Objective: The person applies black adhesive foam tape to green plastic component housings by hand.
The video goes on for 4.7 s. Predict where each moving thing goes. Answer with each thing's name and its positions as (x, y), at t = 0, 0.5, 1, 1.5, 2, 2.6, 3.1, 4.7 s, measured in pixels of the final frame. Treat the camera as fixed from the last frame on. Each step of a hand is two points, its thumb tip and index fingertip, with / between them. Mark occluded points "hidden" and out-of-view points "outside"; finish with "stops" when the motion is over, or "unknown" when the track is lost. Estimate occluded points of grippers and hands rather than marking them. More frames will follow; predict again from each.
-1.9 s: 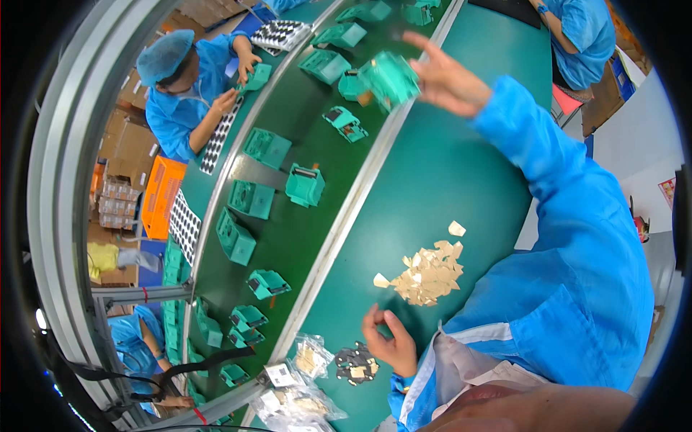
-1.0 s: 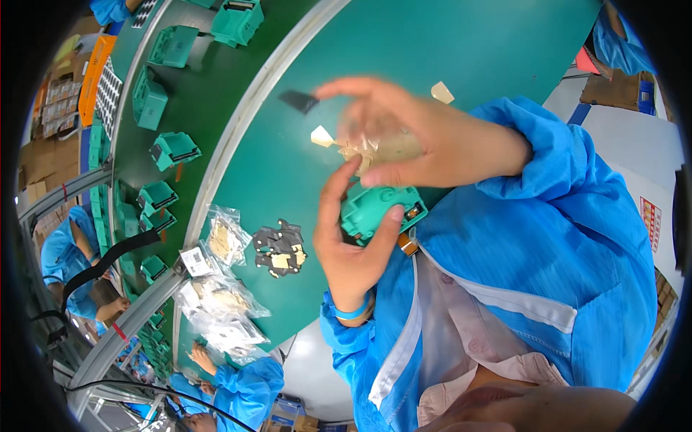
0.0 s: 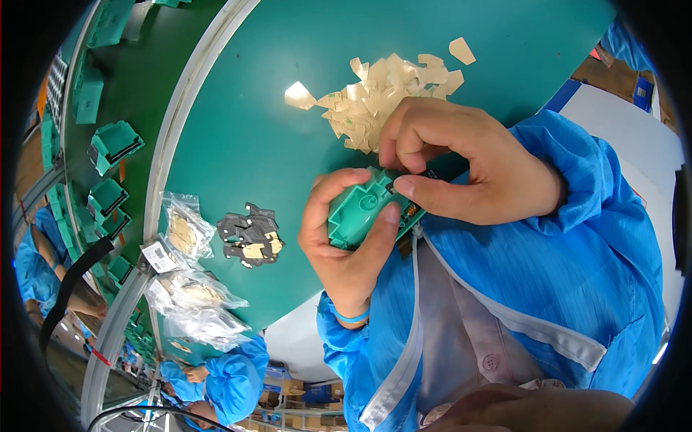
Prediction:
green plastic housing: (373, 211) (375, 209) (378, 208) (379, 203) (389, 212) (408, 219) stops
black adhesive foam piece: hidden hidden hidden hidden (418, 199) (428, 214) stops
left hand: (391, 208)/(361, 175) (394, 203)/(370, 176) (399, 199)/(376, 176) (397, 200)/(377, 172) (397, 210)/(372, 189) (393, 228)/(372, 201) stops
right hand: (409, 188)/(425, 167) (409, 187)/(425, 167) (414, 184)/(429, 163) (418, 176)/(436, 161) (429, 194)/(431, 189) (430, 208)/(436, 204) (431, 208)/(440, 207) (436, 204)/(435, 208)

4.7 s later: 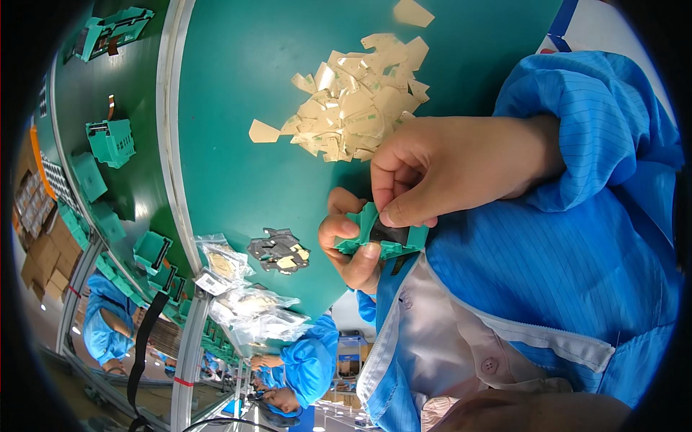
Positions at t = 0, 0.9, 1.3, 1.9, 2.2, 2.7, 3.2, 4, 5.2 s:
green plastic housing: (381, 232) (382, 237) (381, 237) (378, 236) (371, 247) (368, 273) (367, 275) hidden hidden
black adhesive foam piece: (388, 232) (388, 236) (386, 237) (383, 235) (372, 248) (354, 276) (356, 275) hidden hidden
left hand: (371, 246)/(347, 227) (372, 250)/(348, 230) (370, 250)/(348, 229) (370, 251)/(345, 230) (360, 259)/(334, 241) (339, 280)/(319, 264) (339, 274)/(326, 253) (309, 254)/(275, 220) (268, 258)/(268, 260)
right hand: (391, 225)/(399, 221) (387, 227)/(403, 221) (386, 228)/(403, 222) (385, 228)/(389, 206) (376, 242)/(383, 219) (356, 280)/(379, 276) (356, 326)/(363, 304) unknown

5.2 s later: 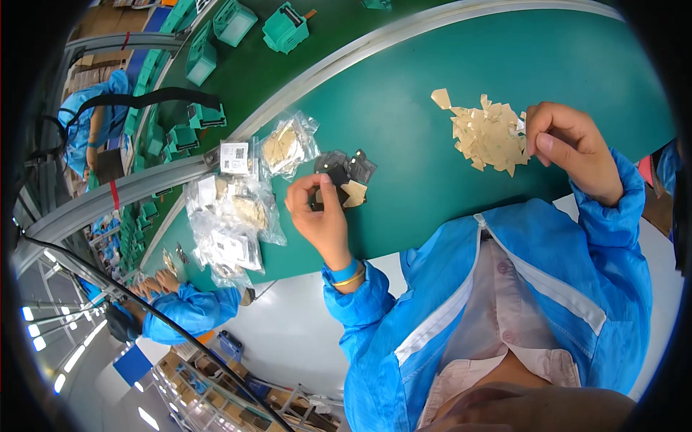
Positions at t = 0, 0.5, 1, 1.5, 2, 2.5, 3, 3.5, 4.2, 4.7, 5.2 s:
black adhesive foam piece: (328, 194) (355, 186) (470, 171) (469, 163) (467, 161) (465, 162) (464, 168) stops
beige backing paper: hidden hidden (470, 169) (469, 157) (466, 152) (465, 159) (462, 166) (458, 160) (453, 163) (461, 166) (458, 159)
left hand: (327, 178)/(324, 180) (343, 181)/(340, 176) (460, 186)/(448, 166) (461, 172)/(457, 159) (463, 170)/(463, 160) (464, 173)/(465, 162) (465, 182)/(464, 168) (455, 179)/(457, 167) stops
right hand: (539, 141)/(534, 150) (477, 181)/(463, 181) (478, 171)/(471, 153) (487, 171)/(487, 157) (484, 176)/(482, 154) (477, 174)/(480, 157) (474, 177)/(474, 163) (476, 180)/(471, 162) (472, 181)/(473, 168) (474, 172)/(473, 163) (471, 171)/(475, 162)

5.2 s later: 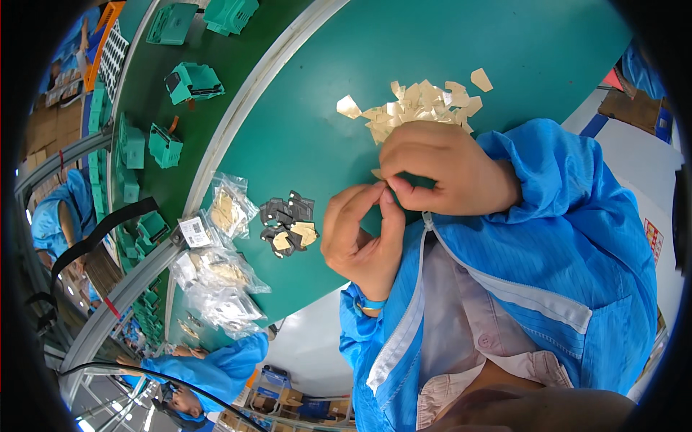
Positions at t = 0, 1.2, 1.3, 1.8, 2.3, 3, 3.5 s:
black adhesive foam piece: (383, 180) (382, 180) (389, 183) (372, 180) (376, 184) (379, 182) (400, 166)
beige backing paper: (378, 174) (395, 174) (397, 177) (375, 167) (373, 175) (415, 138) hidden
left hand: (384, 192)/(378, 183) (385, 192)/(356, 160) (384, 190)/(362, 159) (380, 185)/(358, 177) (388, 186)/(361, 185) (376, 191)/(347, 165) (391, 179)/(382, 139)
right hand: (398, 181)/(397, 171) (403, 169)/(395, 162) (401, 177)/(392, 166) (402, 182)/(389, 168) (402, 179)/(395, 171) (417, 149)/(412, 136) (433, 183)/(419, 182)

